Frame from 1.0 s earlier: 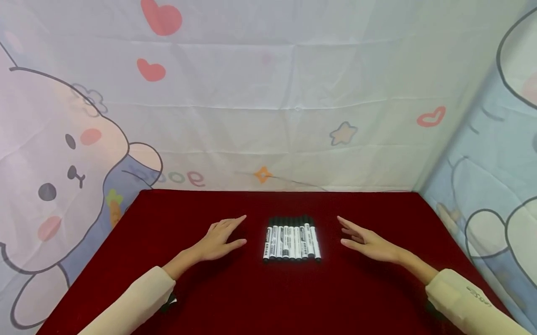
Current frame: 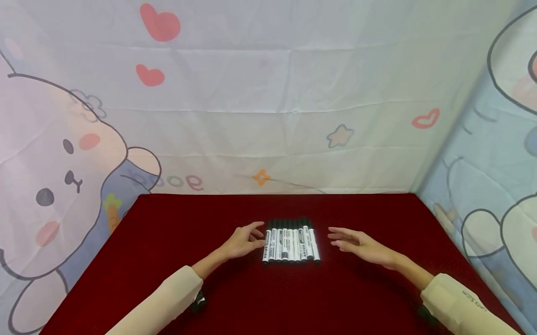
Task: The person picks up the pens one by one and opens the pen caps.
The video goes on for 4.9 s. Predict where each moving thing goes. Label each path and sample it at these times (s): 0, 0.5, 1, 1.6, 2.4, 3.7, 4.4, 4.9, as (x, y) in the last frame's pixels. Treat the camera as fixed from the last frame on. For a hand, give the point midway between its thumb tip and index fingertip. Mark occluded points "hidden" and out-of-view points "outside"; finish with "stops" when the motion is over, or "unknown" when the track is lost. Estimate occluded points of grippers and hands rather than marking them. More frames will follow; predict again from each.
white marker pen: (267, 246) (268, 245) (265, 246) (255, 248) (255, 241) (276, 248) stops
black pen cap: (269, 224) (270, 225) (269, 226) (268, 231) (276, 232) (297, 244) (299, 248) (300, 248)
left hand: (263, 229) (268, 232) (267, 233) (257, 236) (261, 231) (277, 240) (283, 245) (285, 244)
right hand: (329, 232) (325, 233) (325, 233) (324, 233) (318, 232) (298, 243) (294, 248) (295, 249)

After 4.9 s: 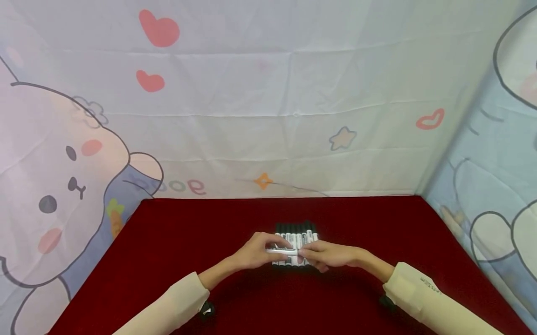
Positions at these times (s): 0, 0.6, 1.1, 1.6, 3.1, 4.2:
white marker pen: (281, 252) (284, 249) (260, 242) (267, 243) (246, 235) (236, 221)
black pen cap: (303, 253) (305, 250) (315, 244) (325, 239) (330, 239) (335, 233)
left hand: (287, 249) (289, 246) (266, 238) (269, 239) (249, 224) (238, 213)

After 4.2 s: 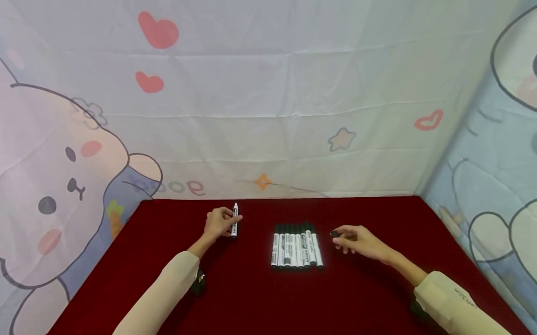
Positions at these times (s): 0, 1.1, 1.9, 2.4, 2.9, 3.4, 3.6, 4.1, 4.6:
black pen cap: (335, 234) (341, 230) (345, 226) (349, 224) (353, 219) (354, 211) (354, 210) (355, 208) (359, 207)
left hand: (238, 214) (236, 214) (235, 208) (244, 214) (257, 226) (267, 237) (269, 239) (272, 241) (274, 241)
right hand: (329, 233) (335, 228) (339, 225) (342, 222) (346, 218) (347, 210) (346, 210) (348, 207) (351, 207)

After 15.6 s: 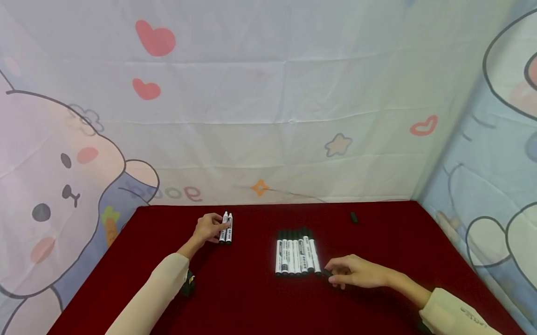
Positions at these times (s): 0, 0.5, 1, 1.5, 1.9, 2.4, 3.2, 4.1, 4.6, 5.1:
black pen cap: (326, 273) (327, 271) (328, 263) (331, 249) (334, 245) (341, 243) (356, 220) (359, 216) (356, 218) (354, 218)
left hand: (227, 219) (228, 219) (226, 215) (240, 222) (252, 233) (262, 245) (275, 249) (277, 246) (276, 248) (272, 251)
right hand: (323, 270) (324, 268) (324, 262) (327, 249) (330, 243) (335, 240) (350, 216) stops

